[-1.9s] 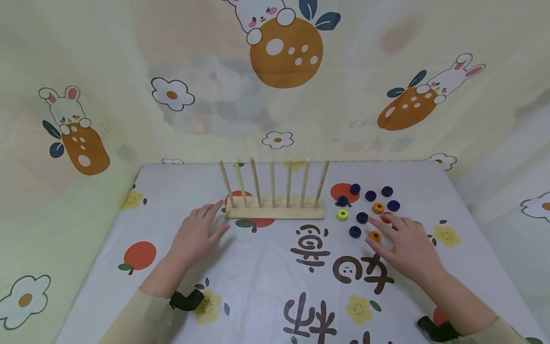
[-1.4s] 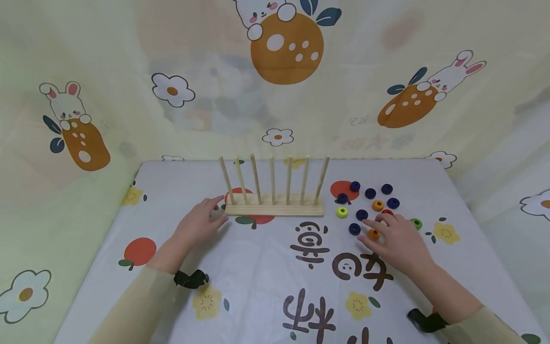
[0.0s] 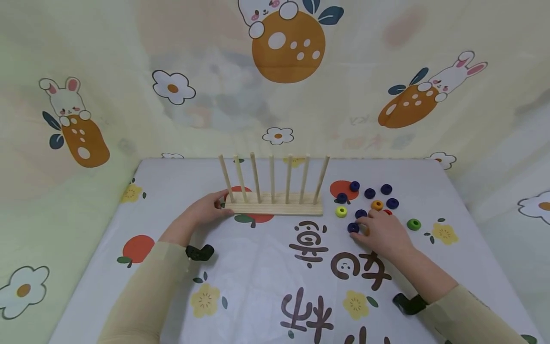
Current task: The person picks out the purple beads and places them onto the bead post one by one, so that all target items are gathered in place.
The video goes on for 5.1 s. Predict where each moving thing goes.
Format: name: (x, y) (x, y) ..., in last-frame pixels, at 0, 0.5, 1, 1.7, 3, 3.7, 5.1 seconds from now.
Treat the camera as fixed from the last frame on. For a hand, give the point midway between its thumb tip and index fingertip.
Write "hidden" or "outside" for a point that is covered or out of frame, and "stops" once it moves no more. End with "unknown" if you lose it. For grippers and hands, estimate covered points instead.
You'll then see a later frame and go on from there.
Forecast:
dark purple bead: (353, 227) (355, 225) (352, 213) (350, 200) (343, 166) (334, 154) (328, 157)
right hand: (361, 228) (362, 226) (360, 216) (357, 203) (350, 170) (342, 157) (337, 161)

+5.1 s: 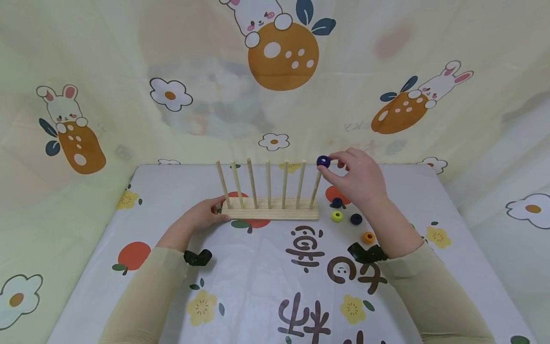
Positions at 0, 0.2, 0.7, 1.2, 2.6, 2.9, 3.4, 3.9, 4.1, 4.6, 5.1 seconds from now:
dark purple bead: (323, 161) (322, 161) (310, 206) stops
dark purple bead: (356, 219) (356, 219) (356, 219) (356, 219) (356, 219) (356, 219) (356, 217) (356, 218) (356, 217) (358, 209) (355, 203)
right hand: (332, 165) (333, 166) (334, 166) (340, 170) (369, 216) (366, 217) (363, 218) (362, 218) (362, 219) (365, 211) (361, 205)

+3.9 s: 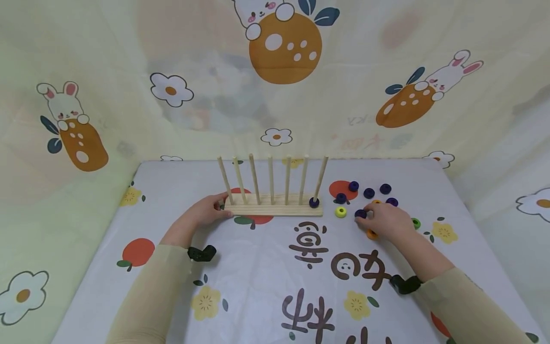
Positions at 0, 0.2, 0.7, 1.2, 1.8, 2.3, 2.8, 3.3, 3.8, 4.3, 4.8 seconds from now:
dark purple bead: (360, 214) (361, 213) (363, 205) (360, 199) (355, 186) (345, 168) (337, 157) (332, 154) (326, 153) stops
right hand: (367, 215) (367, 215) (369, 207) (366, 202) (362, 189) (352, 172) (344, 160) (338, 157) (332, 155) stops

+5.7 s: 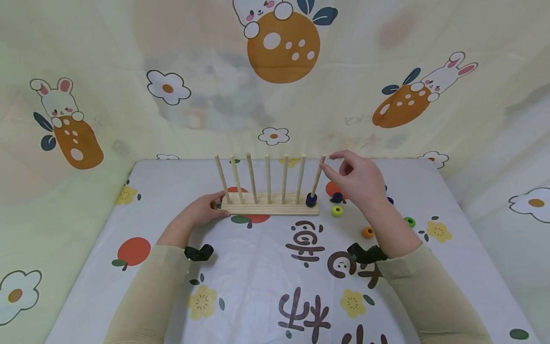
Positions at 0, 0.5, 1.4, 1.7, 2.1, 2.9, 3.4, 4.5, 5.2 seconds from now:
dark purple bead: (386, 229) (386, 229) (386, 229) (386, 229) (388, 227) (387, 227) (389, 219) (372, 200) (353, 183)
right hand: (333, 163) (348, 175) (395, 216) (400, 224) (397, 230) (394, 230) (395, 224) (378, 203) (361, 187)

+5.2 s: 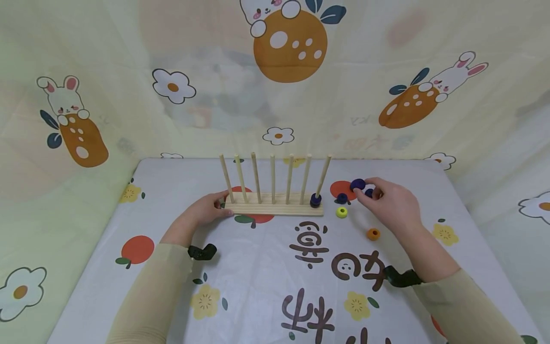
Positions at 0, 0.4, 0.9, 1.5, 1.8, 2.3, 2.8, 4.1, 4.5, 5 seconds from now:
dark purple bead: (358, 184) (349, 172) (344, 158) (335, 154) (331, 152) (330, 156) (316, 192) stops
right hand: (366, 188) (357, 177) (351, 163) (341, 158) (337, 157) (337, 160) (338, 161) (349, 184) (351, 191) (348, 195)

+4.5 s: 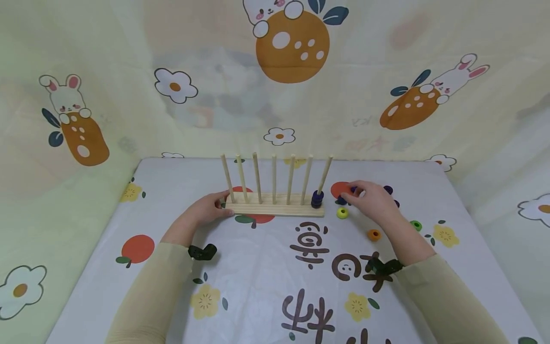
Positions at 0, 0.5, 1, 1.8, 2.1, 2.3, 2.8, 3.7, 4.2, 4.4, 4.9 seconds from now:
dark purple bead: (342, 199) (343, 198) (342, 197) (342, 196) (344, 193) (344, 191) (343, 185) (346, 161) (343, 151) (340, 151) (333, 154)
right hand: (351, 192) (348, 196) (348, 196) (350, 196) (351, 194) (351, 193) (350, 187) (352, 164) (349, 153) (346, 153) (339, 156)

